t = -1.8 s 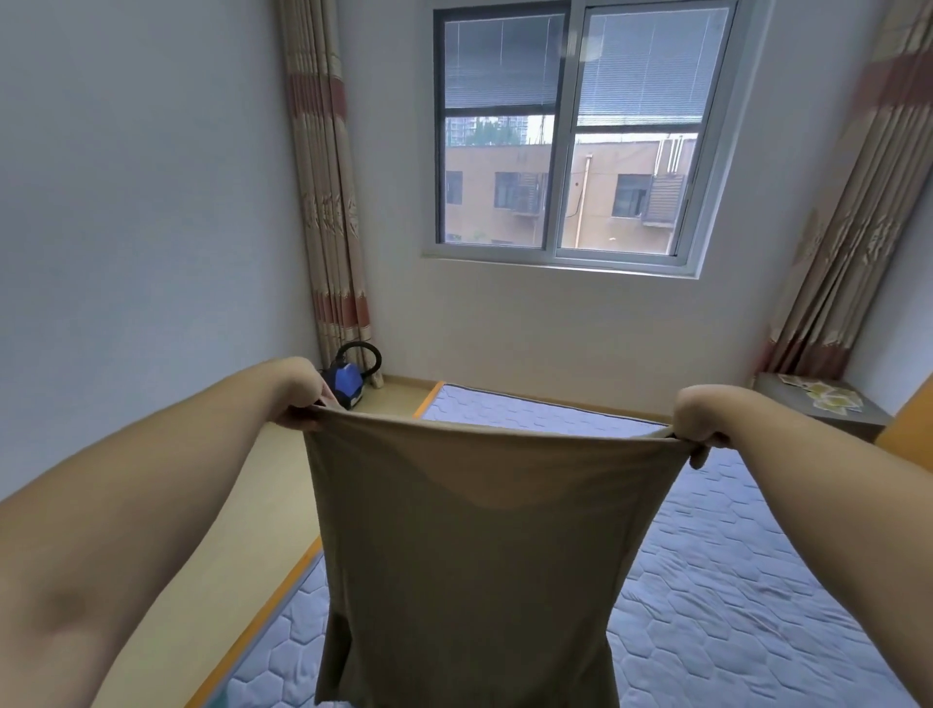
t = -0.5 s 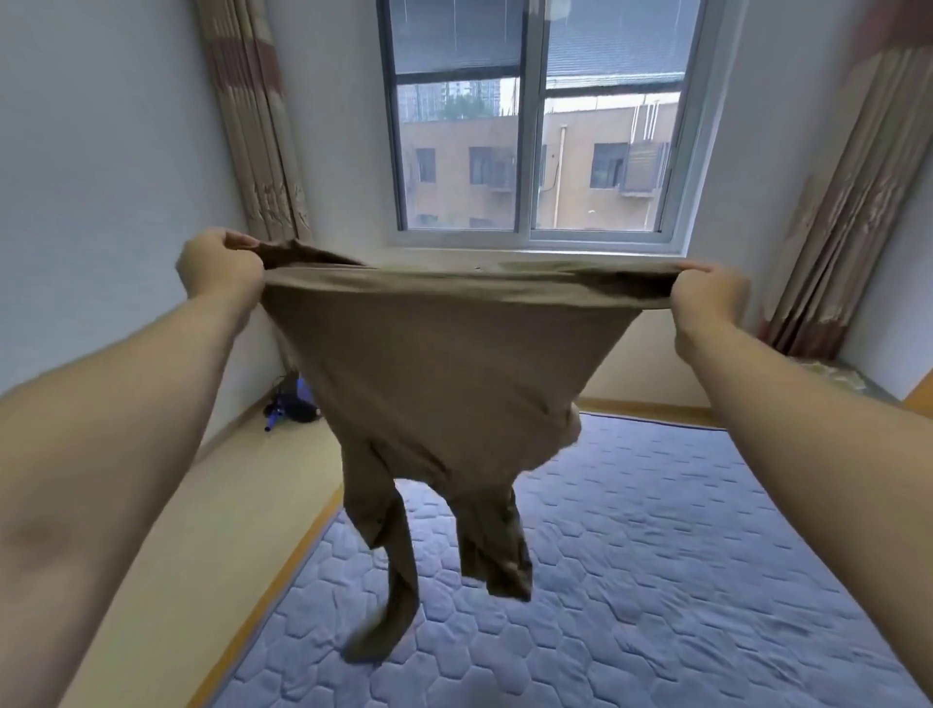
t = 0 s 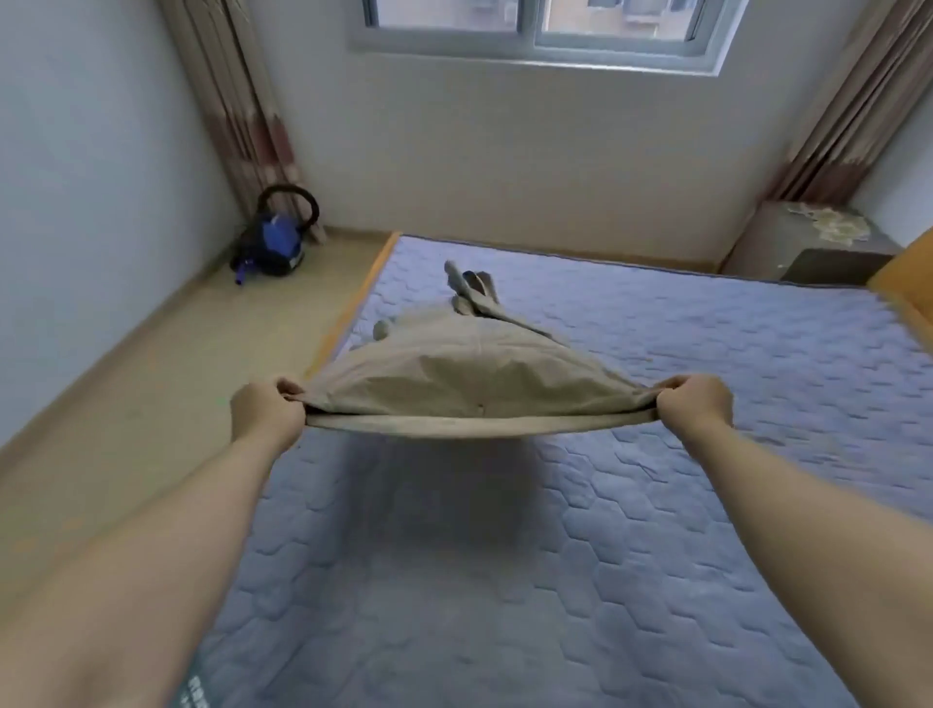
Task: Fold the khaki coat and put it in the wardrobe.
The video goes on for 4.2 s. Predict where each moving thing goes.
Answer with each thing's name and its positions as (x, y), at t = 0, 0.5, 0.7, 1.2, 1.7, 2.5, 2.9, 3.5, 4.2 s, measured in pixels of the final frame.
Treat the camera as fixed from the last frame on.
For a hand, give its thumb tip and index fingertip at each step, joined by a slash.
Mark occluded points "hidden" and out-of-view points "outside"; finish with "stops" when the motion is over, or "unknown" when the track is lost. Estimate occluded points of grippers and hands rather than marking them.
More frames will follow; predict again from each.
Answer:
khaki hooded coat: (474, 372) (459, 521) (463, 524) (465, 578) (465, 604) (465, 591) (472, 581) (474, 586) (465, 596)
left hand: (290, 409)/(304, 399) (297, 685)/(307, 674) (299, 694)/(311, 670) outside outside (471, 622)/(463, 555) (471, 620)/(464, 555) (486, 505)/(478, 507) (379, 660)/(371, 636)
right hand: (669, 402)/(646, 398) (612, 661)/(599, 646) (610, 669)/(602, 668) outside outside (520, 493)/(510, 501) (529, 523)/(522, 516) (547, 570)/(536, 566) (460, 657)/(457, 659)

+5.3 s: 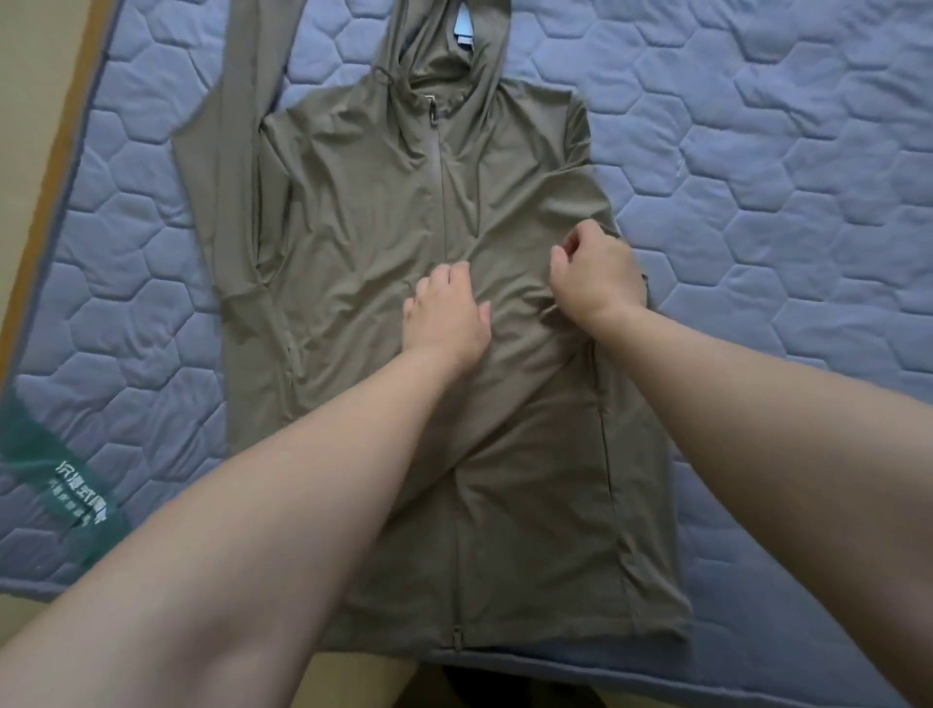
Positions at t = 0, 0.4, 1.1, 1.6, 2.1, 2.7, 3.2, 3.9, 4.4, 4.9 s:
khaki hooded coat: (474, 372) (510, 331) (506, 327) (450, 352) (442, 349) (425, 329) (419, 293) (411, 289) (396, 288) (426, 354)
left hand: (487, 302)/(462, 268) (611, 131)/(559, 161) (572, 106)/(555, 129) (330, 419)/(309, 435) (303, 496)/(280, 520) (247, 289)/(228, 282) (213, 222)/(227, 207) (185, 217)/(183, 198) (23, 131)/(28, 127) (388, 366)/(379, 324)
right hand: (557, 248)/(566, 256) (672, 282)/(593, 301) (640, 282)/(642, 287) (550, 323)/(584, 327) (447, 437)/(471, 431) (305, 329)/(313, 287) (297, 351)/(315, 270) (303, 352)/(320, 269) (300, 352)/(321, 269) (467, 262)/(456, 264)

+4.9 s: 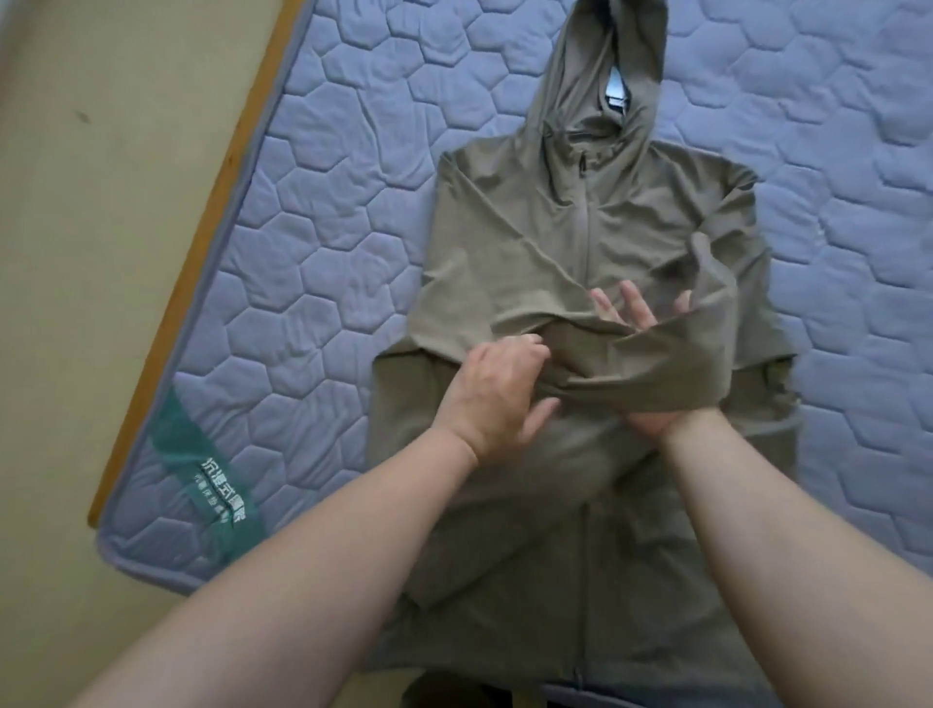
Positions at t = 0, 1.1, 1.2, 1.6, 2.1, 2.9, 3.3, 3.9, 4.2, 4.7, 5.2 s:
khaki hooded coat: (583, 394) (592, 378) (598, 385) (604, 384) (598, 393) (607, 400) (613, 403) (608, 401) (615, 408) (609, 401) (598, 388)
left hand: (543, 402)/(538, 360) (513, 409)/(512, 381) (508, 375)/(491, 375) (480, 369)/(488, 368) (511, 398)/(500, 407) (607, 490)/(607, 502) (585, 509)/(594, 499) (634, 491)/(634, 512) (623, 504)/(634, 515) (593, 530)/(606, 538) (588, 530)/(597, 532)
right hand: (644, 314)/(613, 310) (733, 440)/(747, 436) (743, 442)/(750, 447) (766, 588)/(791, 579) (788, 569)/(774, 582) (765, 580)/(755, 592) (811, 589)/(800, 583) (774, 577)/(765, 582) (757, 622)/(758, 621) (751, 596)/(760, 595) (763, 573)/(720, 580)

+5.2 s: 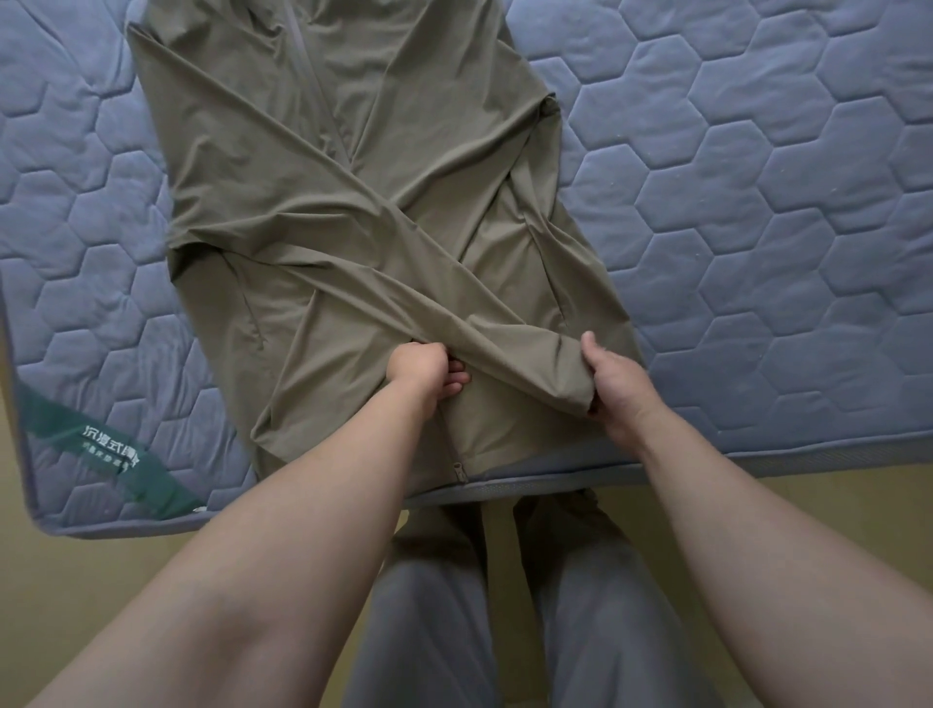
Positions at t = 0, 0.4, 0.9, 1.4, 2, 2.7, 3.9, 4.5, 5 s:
khaki hooded coat: (382, 219) (385, 217) (394, 225) (376, 215) (371, 207) (369, 191) (354, 141) (379, 189) (382, 222)
left hand: (437, 356)/(450, 355) (416, 315)/(425, 337) (379, 209)/(363, 152) (220, 264)/(197, 209) (170, 255)/(169, 211) (298, 93)/(222, 2) (318, 126)/(262, 48) (289, 121)/(264, 56) (159, 61)/(143, 42)
right hand: (580, 327)/(563, 352) (586, 372)/(585, 351) (606, 354)/(620, 339) (480, 328)/(497, 284) (370, 276)/(375, 226) (324, 27)/(340, 4) outside (312, 59)/(314, 45) outside

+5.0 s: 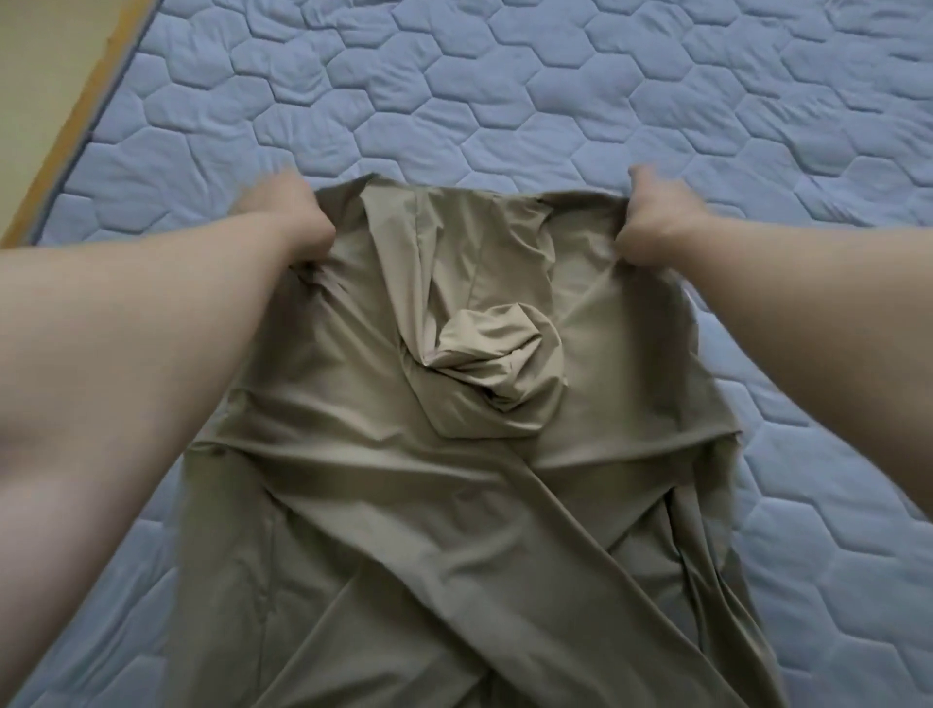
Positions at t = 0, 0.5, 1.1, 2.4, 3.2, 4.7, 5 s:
khaki hooded coat: (474, 467) (486, 546) outside outside (465, 681) outside outside
left hand: (300, 233)/(291, 209) (252, 299)/(257, 302) outside (454, 640)/(446, 557) (316, 632)/(275, 566) outside/(297, 652) (279, 586)/(296, 512)
right hand: (630, 235)/(642, 185) (709, 309)/(707, 307) outside (478, 612)/(482, 536) (596, 628)/(637, 562) outside/(644, 643) (646, 566)/(633, 505)

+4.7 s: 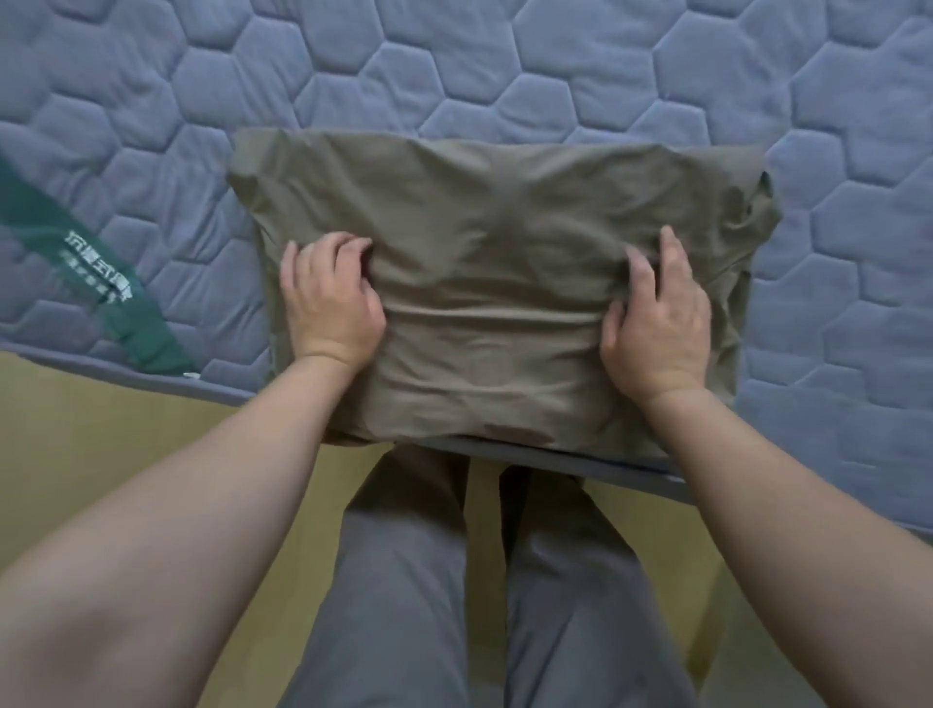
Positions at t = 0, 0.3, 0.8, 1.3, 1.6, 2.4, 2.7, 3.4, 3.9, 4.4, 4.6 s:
khaki hooded coat: (503, 292) (498, 299) (506, 241) (495, 235) (507, 275) (505, 265) (504, 265) (521, 257) (511, 269) (513, 278) (519, 274)
left hand: (364, 282)/(359, 243) (338, 191)/(344, 134) (303, 102)/(312, 100) (292, 246)/(304, 228) (346, 335)/(351, 322) (477, 251)/(455, 189) (324, 234)/(279, 184) (354, 221)/(373, 208) (352, 288)/(355, 286) (512, 298)/(480, 243) (518, 288)/(480, 241)
right hand: (619, 306)/(641, 248) (657, 193)/(659, 144) (691, 146)/(713, 125) (764, 228)/(746, 239) (666, 323)/(673, 313) (528, 235)/(556, 179) (667, 244)/(713, 192) (715, 224)/(706, 208) (691, 324)/(694, 313) (695, 270)/(748, 278) (691, 271)/(695, 275)

